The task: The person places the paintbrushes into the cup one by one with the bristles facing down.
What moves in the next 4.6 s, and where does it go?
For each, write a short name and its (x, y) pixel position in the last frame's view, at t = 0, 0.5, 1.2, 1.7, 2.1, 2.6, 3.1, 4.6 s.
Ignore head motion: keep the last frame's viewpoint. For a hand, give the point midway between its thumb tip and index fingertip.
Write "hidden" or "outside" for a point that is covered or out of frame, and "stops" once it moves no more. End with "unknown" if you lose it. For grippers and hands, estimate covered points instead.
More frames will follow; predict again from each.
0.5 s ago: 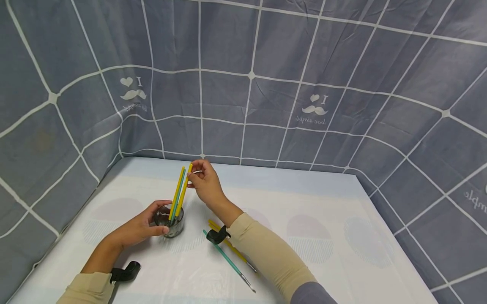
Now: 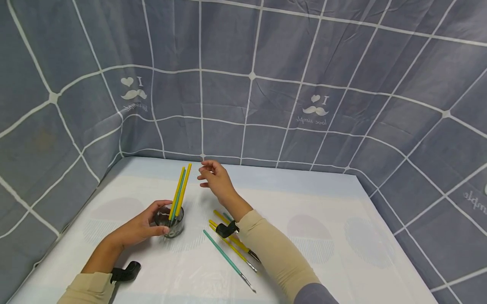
teal paintbrush: (244, 217) (244, 217) (244, 217) (244, 217) (249, 223) (250, 222) (250, 219) (228, 196)
right hand: (196, 167) (213, 182) (224, 200) (223, 205) (224, 207) (225, 207) (226, 200) (227, 164)

